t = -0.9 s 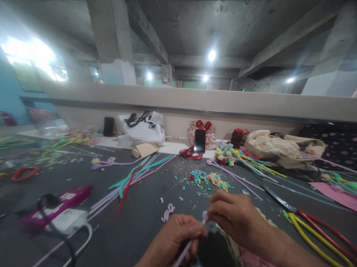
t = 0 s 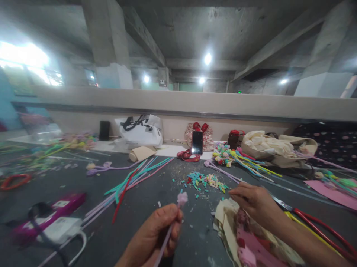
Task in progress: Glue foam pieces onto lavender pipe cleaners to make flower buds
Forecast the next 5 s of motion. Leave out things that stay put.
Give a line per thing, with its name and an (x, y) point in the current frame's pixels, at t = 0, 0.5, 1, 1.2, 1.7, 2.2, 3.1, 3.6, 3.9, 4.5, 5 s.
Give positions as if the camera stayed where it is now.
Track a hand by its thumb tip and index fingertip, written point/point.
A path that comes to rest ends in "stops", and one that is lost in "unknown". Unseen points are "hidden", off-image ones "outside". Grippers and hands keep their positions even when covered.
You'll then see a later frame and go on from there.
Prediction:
lavender pipe cleaner with flower bud: (178, 208) (151, 196) (153, 199) (163, 200) (190, 199) (192, 203) (188, 206) (187, 207) (189, 204) (186, 213) (192, 205)
small lavender petal piece: hidden hidden hidden hidden (200, 207) (202, 209) (197, 216) (195, 219) hidden hidden hidden
left hand: (178, 209)/(181, 216) (152, 202)/(154, 209) (152, 206)/(150, 204) (162, 200)/(164, 208) (193, 204)/(191, 215) (198, 209)/(197, 223) (195, 214)/(192, 229) (194, 215)/(192, 233) (193, 212)/(195, 234) (190, 210)/(196, 220) (197, 208)/(202, 218)
right hand: (233, 197)/(228, 200) (216, 215)/(215, 217) (209, 203)/(205, 206) (202, 204)/(201, 209) (201, 211)/(199, 201) (200, 216)/(197, 206) (196, 222)/(197, 227) (195, 220)/(195, 225) (193, 215)/(199, 220) (212, 226)/(211, 225) (216, 215)/(214, 211)

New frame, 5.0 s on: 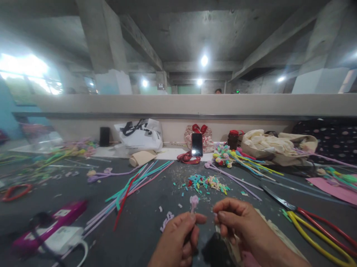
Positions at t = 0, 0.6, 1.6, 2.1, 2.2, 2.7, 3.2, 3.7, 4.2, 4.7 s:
lavender pipe cleaner with flower bud: (193, 208) (192, 209) (199, 220) (202, 231) (204, 233) (210, 243) (205, 243) (208, 245) stops
small lavender petal piece: hidden (212, 227) (219, 224) (227, 223) (226, 224) (214, 237) (206, 238) (210, 237) hidden hidden
left hand: (197, 212)/(204, 222) (213, 226)/(207, 226) (196, 222)/(209, 240) (205, 241)/outside (206, 242)/outside (205, 248)/outside (204, 259)/outside (209, 262)/outside (208, 251)/outside (203, 250)/outside
right hand: (217, 218)/(215, 214) (212, 228)/(214, 215) (223, 229)/(227, 238) (229, 224)/(231, 233) (230, 226)/(231, 234) (222, 239)/(222, 246) (210, 237)/(210, 244) (216, 234)/(217, 243) (230, 213)/(227, 216) (231, 242)/(233, 253)

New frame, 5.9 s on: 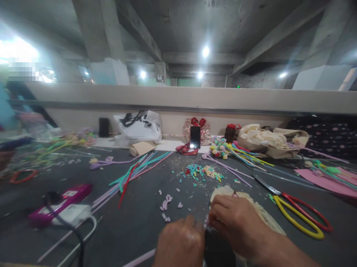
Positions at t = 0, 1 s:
left hand: (196, 232)/(198, 240) (208, 226)/(195, 252)
right hand: (212, 215)/(216, 225) (212, 243)/(202, 213)

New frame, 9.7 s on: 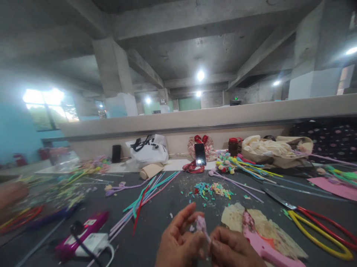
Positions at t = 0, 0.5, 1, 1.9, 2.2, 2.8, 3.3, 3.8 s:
lavender pipe cleaner with flower bud: (205, 233) (207, 220) (197, 209) (208, 217) (206, 217) (206, 225) (213, 232) (210, 233)
right hand: (210, 244)/(212, 259) (211, 230)/(212, 245) (217, 223)/(219, 232) (213, 211)/(215, 224) (211, 209)/(217, 228) (218, 225)/(211, 210) (215, 234)/(206, 224) (220, 218)/(208, 209)

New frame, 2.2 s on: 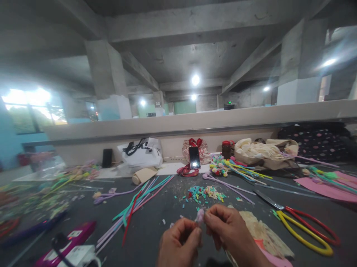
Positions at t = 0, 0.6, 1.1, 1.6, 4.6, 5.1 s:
lavender pipe cleaner with flower bud: (199, 221) (198, 229) (205, 235) (201, 237) (200, 245) (200, 245)
left hand: (200, 231)/(199, 239) (202, 232)/(196, 242) (209, 239)/(201, 250) (205, 240)/(198, 252) unknown
right hand: (203, 212)/(209, 231) (209, 228)/(203, 213) (207, 238)/(198, 228) (211, 221)/(201, 212) (208, 244)/(198, 226) (204, 234)/(198, 233)

